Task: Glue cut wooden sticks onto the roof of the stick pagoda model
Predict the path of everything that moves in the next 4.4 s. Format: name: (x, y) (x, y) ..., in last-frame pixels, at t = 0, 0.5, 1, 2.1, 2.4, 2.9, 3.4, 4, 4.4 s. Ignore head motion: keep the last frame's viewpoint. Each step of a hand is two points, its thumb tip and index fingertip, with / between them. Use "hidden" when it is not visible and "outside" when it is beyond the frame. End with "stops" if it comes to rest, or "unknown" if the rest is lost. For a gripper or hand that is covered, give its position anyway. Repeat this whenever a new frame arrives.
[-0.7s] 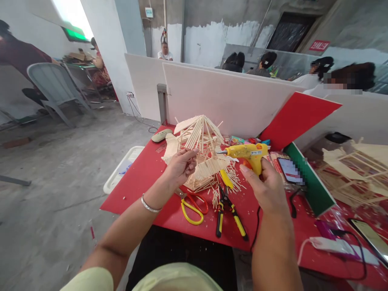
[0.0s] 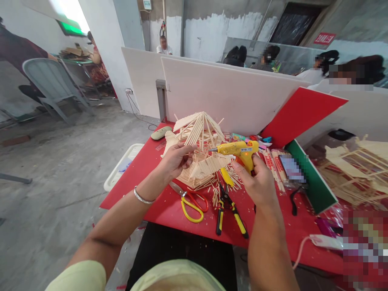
yellow hot glue gun: (241, 151) (241, 152) (269, 196) (269, 208) stops
black and yellow cutting pliers: (227, 207) (227, 207) (227, 207) (227, 207) (228, 204) (249, 213) (229, 221) (222, 222) (220, 222)
thin wooden stick: (198, 146) (198, 146) (202, 159) (217, 199) (216, 200) (215, 198) (220, 201) (220, 208) (222, 211)
left hand: (198, 148)/(192, 149) (198, 147)/(194, 149) (200, 171)/(196, 171) (219, 206)/(216, 205) (219, 206)/(215, 205) (218, 206)/(215, 201) (221, 211)/(218, 198) (223, 219)/(224, 210) (224, 222)/(225, 212)
right hand: (235, 164)/(238, 161) (234, 164)/(237, 160) (266, 200)/(268, 204) (232, 191)/(231, 187) (220, 224)/(237, 208) (271, 237)/(242, 223) (227, 248)/(233, 217) (221, 251)/(235, 221) (216, 251)/(227, 223)

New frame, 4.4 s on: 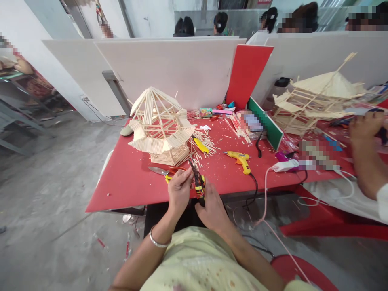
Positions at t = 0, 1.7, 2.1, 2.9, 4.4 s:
yellow hot glue gun: (241, 159) hidden (231, 127) (189, 109) (189, 111)
black and yellow cutting pliers: (199, 181) (208, 172) stops
thin wooden stick: (191, 167) (167, 141) (155, 119) (152, 115) (152, 115)
left hand: (194, 175)/(195, 168) (168, 149)/(168, 152) (157, 123)/(156, 127) (153, 120)/(153, 123) (154, 122)/(152, 123)

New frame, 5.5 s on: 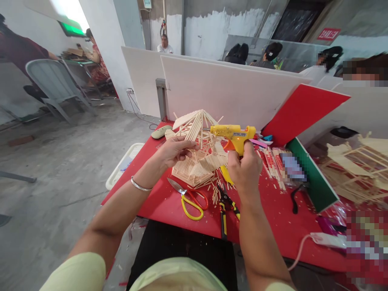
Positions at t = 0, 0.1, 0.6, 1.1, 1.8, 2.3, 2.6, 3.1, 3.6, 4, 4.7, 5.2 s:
yellow hot glue gun: (236, 135) (237, 134) (231, 137) (236, 130) (233, 129) (233, 129) (232, 127) (235, 128) (233, 128) (228, 131) (227, 139) (226, 139)
right hand: (235, 153)/(236, 143) (234, 151)/(237, 141) (222, 149)/(235, 141) (228, 143)/(239, 137) (227, 142)/(236, 137) (227, 142)/(235, 136) (226, 141)/(236, 133) (230, 142)/(239, 134) (229, 142)/(237, 137) (228, 144)/(234, 139) (225, 152)/(232, 146) (225, 153)/(231, 147)

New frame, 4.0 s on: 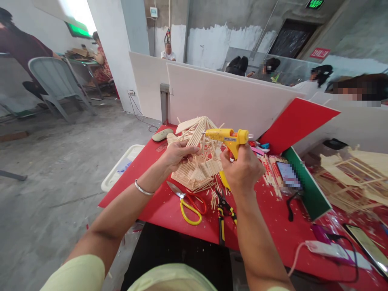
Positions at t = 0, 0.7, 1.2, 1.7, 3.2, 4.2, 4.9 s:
yellow hot glue gun: (230, 138) (231, 146) (232, 147) (238, 146) (237, 141) stops
right hand: (230, 150)/(236, 145) (227, 158)/(234, 152) (227, 158)/(233, 154) (230, 157)/(236, 153) (228, 152)/(236, 147) stops

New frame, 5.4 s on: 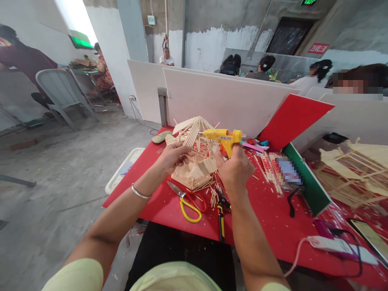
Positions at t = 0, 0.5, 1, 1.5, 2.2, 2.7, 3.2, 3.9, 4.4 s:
yellow hot glue gun: (226, 138) (243, 153) (278, 223) stops
thin wooden stick: hidden hidden hidden hidden (221, 175) (202, 150) (197, 142) (195, 139) (195, 139)
left hand: (193, 148)/(189, 150) (186, 161)/(185, 160) (227, 212)/(223, 214) (227, 205)/(224, 207) (217, 178)/(216, 175) (199, 156)/(196, 159) (195, 151)/(193, 156) (194, 148)/(191, 154) (193, 148)/(191, 154)
right hand: (221, 149)/(230, 144) (240, 166)/(243, 160) (279, 228)/(279, 233) (244, 184)/(243, 182) (242, 176)/(232, 174) (206, 145)/(210, 131) (202, 140)/(201, 133) (202, 138)/(200, 134) (201, 140)/(202, 141)

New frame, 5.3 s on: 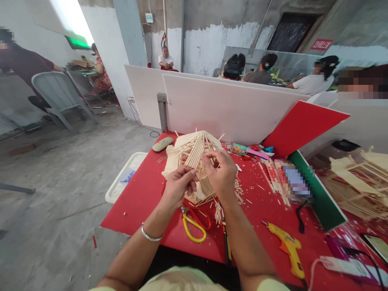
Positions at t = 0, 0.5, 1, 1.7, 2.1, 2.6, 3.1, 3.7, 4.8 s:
black and yellow cutting pliers: (226, 228) (226, 228) (226, 228) (231, 227) (252, 236) (237, 234) (234, 233) (235, 241) (248, 233)
thin wooden stick: (198, 159) (198, 159) (213, 195) (230, 204) (234, 201) (238, 204) (239, 209) (241, 213) (236, 220)
left hand: (197, 170)/(194, 174) (197, 170)/(196, 175) (206, 206)/(206, 208) (229, 212)/(225, 216) (232, 210)/(229, 213) (234, 211)/(232, 217) (232, 215)/(231, 220) (234, 219)/(230, 226) (239, 225)/(236, 228)
right hand: (205, 156)/(206, 157) (205, 157)/(206, 158) (221, 212)/(220, 210) (236, 253)/(244, 226) (274, 258)/(248, 241) (248, 256)/(246, 221) (239, 246)/(238, 224) (243, 255)/(236, 228) (264, 245)/(263, 222)

